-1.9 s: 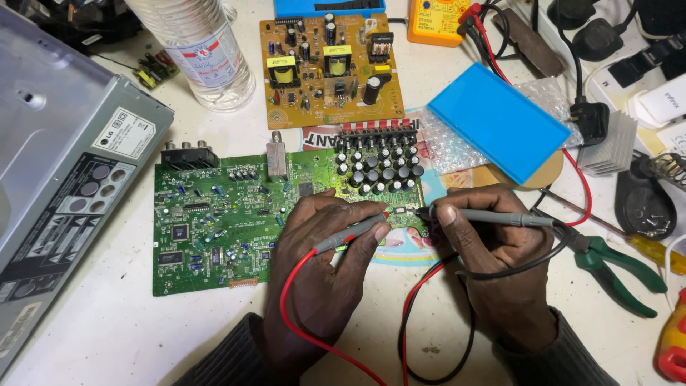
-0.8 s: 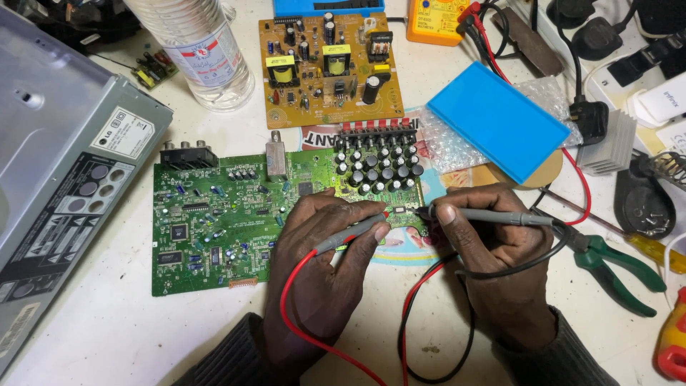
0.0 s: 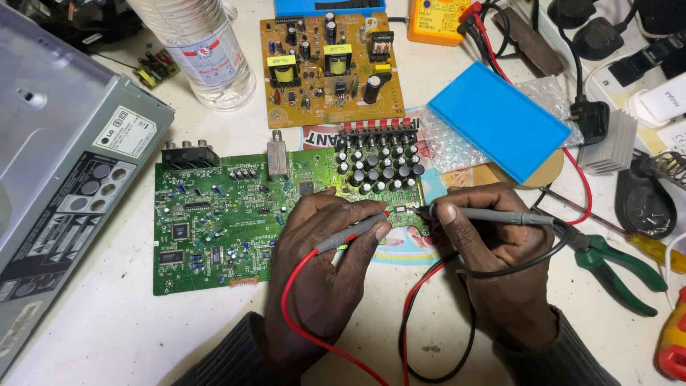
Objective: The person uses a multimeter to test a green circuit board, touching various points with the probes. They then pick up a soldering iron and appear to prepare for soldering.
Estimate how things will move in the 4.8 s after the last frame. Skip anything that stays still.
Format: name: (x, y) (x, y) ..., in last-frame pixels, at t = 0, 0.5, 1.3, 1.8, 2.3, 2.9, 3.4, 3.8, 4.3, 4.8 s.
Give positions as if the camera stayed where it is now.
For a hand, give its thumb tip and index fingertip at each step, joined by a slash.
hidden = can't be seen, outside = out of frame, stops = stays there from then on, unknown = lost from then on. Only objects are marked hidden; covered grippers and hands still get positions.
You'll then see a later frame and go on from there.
left hand: (383, 227)/(384, 212) (382, 226)/(384, 211) (382, 226)/(384, 211) (381, 226)/(386, 213) (380, 222)/(385, 210) (381, 216)/(382, 209) (383, 213)/(384, 198) (382, 216)/(384, 199) (379, 219)/(384, 212) (380, 222)/(387, 208)

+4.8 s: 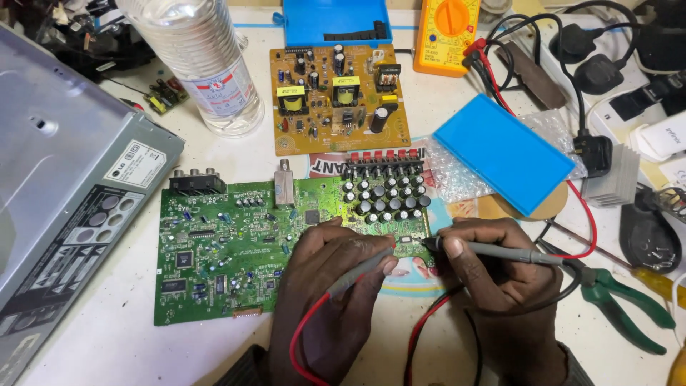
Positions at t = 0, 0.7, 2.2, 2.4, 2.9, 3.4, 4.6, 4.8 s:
grey multimeter probe with red lead: (359, 271) (360, 274) (363, 282) (363, 282) (364, 284) stops
left hand: (386, 261)/(393, 245) (390, 269)/(395, 250) (397, 282)/(402, 266) (396, 282)/(402, 266) (397, 285)/(404, 271) (396, 289)/(404, 274) stops
right hand: (453, 240)/(451, 241) (452, 241)/(448, 243) (452, 247)/(448, 251) (454, 247)/(450, 252) (453, 249)/(450, 252) (454, 250)/(452, 253) (455, 254)/(450, 257) (455, 254)/(454, 259)

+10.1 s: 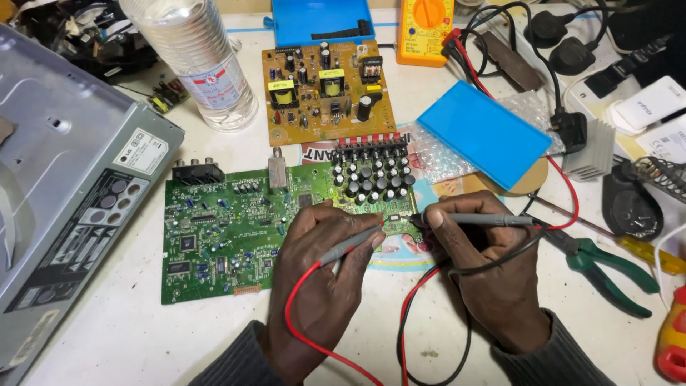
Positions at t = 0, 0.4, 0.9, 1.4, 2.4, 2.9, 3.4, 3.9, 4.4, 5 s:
left hand: (377, 235)/(383, 220) (376, 228)/(384, 218) (380, 222)/(380, 211) (385, 219)/(380, 209) (382, 222)/(377, 207) stops

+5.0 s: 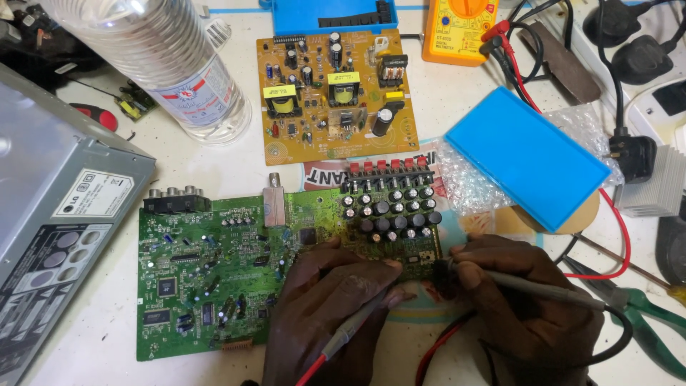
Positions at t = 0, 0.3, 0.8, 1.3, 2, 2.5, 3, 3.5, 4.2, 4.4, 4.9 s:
left hand: (402, 291)/(397, 270) (401, 293)/(398, 269) (403, 292)/(400, 269) (394, 305)/(401, 283) (393, 311)/(404, 288) (392, 312)/(406, 291) (392, 312)/(406, 288) stops

